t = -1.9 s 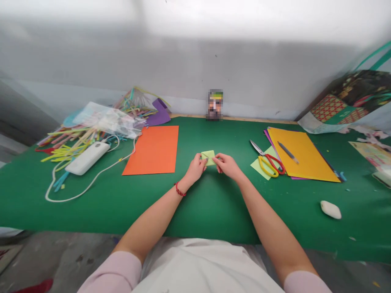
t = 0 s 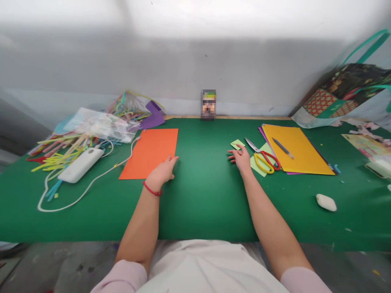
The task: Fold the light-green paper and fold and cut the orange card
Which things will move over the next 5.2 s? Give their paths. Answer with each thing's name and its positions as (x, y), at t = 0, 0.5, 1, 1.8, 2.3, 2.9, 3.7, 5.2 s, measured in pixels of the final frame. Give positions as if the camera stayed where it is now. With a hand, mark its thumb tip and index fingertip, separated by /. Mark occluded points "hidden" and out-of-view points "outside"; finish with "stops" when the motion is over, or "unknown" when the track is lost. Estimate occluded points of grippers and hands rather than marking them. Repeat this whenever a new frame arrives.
orange card sheet: (153, 154) (152, 153) (177, 160) (180, 159) (192, 158) (194, 158) (219, 140) (197, 151)
left hand: (168, 176)/(177, 159) (178, 170)/(176, 156) (199, 173)/(205, 161) (187, 163)/(180, 153) (201, 165)/(194, 153) (203, 163)/(197, 152) (191, 153)/(191, 156) (176, 151)/(178, 141)
right hand: (233, 150)/(234, 145) (220, 154)/(220, 151) (207, 157)/(207, 157) (206, 154)/(204, 150) (216, 153)/(215, 149) (213, 154)/(211, 157) (230, 151)/(229, 149) (234, 151)/(231, 154)

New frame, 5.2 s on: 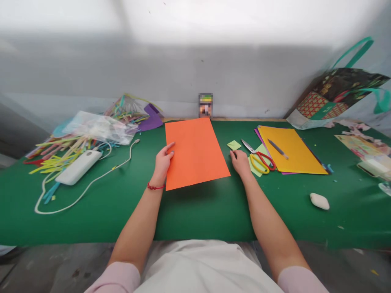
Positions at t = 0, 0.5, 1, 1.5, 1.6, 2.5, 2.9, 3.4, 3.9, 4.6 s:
orange card sheet: (194, 152) (199, 160) (207, 163) (212, 162) (211, 160) (212, 151) (211, 151) (210, 153) stops
left hand: (174, 152)/(175, 143) (180, 157)/(182, 149) (194, 161)/(198, 155) (205, 165)/(205, 159) (203, 163)/(204, 159) (196, 155)/(194, 165) stops
right hand: (230, 152)/(228, 155) (219, 167)/(212, 157) (216, 168)/(219, 167) (208, 169)/(213, 166) (209, 166)/(211, 157) (214, 156)/(216, 152) (213, 158)/(215, 153) (213, 157)/(214, 153) (217, 155)/(217, 150) (224, 152)/(225, 149)

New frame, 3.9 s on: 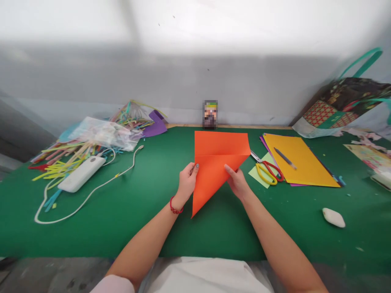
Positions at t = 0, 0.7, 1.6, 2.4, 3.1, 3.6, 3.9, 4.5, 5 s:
orange card sheet: (216, 163) (218, 164) (218, 164) (218, 164) (215, 164) (221, 189) (221, 188) (228, 184) (224, 186)
left hand: (200, 164)/(196, 175) (201, 165)/(198, 174) (201, 165)/(195, 175) (200, 165)/(197, 175) (197, 164)/(192, 175) (213, 174)/(215, 180) (214, 174)/(210, 179) (202, 164)/(199, 156) (199, 165)/(197, 161)
right hand: (224, 164)/(223, 159) (231, 161)/(231, 158) (231, 160)/(232, 157) (232, 160)/(233, 156) (240, 156)/(240, 152) (219, 166)/(216, 162) (224, 168)/(225, 176) (228, 159)/(228, 166) (225, 162)/(227, 169)

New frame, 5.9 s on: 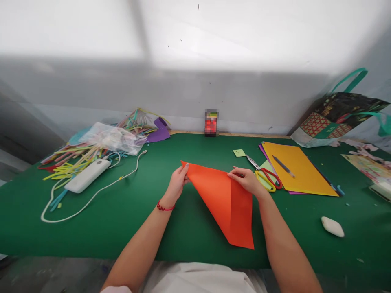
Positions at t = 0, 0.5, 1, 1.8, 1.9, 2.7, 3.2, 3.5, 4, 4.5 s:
orange card sheet: (226, 199) (229, 199) (233, 200) stops
left hand: (191, 164)/(193, 168) (190, 163)/(191, 168) (189, 164)/(192, 168) (189, 164)/(192, 167) (189, 164)/(191, 168) (192, 165)/(196, 169) (198, 170)/(197, 172) (194, 166)/(198, 170) (191, 163)/(195, 171) (190, 165)/(195, 169)

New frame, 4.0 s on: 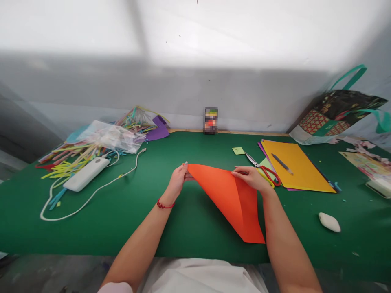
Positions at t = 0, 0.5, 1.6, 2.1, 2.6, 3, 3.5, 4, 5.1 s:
orange card sheet: (232, 197) (232, 197) (229, 195) (227, 193) (230, 199) (230, 197) (227, 193) (227, 193) (226, 187)
left hand: (190, 161)/(195, 168) (189, 162)/(194, 167) (205, 176)/(205, 176) (204, 175)/(204, 173) (195, 165)/(199, 173) (200, 172)/(201, 173) (206, 176)/(207, 177) (209, 178)/(210, 178) (214, 185)/(217, 187)

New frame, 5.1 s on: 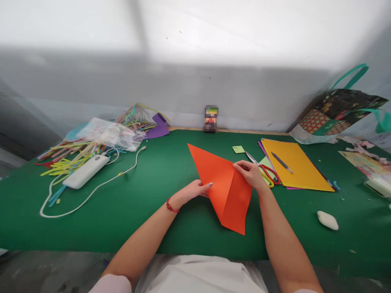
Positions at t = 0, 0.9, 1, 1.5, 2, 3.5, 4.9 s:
orange card sheet: (226, 186) (224, 177) (224, 177) (224, 194) (226, 194) (230, 160) (227, 158)
left hand: (214, 183)/(217, 185) (219, 192)/(218, 196) (218, 191)/(217, 197) (207, 173)/(208, 173) (190, 159)/(192, 151) (220, 147)/(222, 147) (214, 150)/(219, 150)
right hand: (233, 165)/(233, 169) (240, 159)/(238, 163) (239, 159)/(237, 163) (229, 169)/(230, 174) (227, 167)/(227, 173) (226, 142)/(228, 147) (240, 137)/(240, 128)

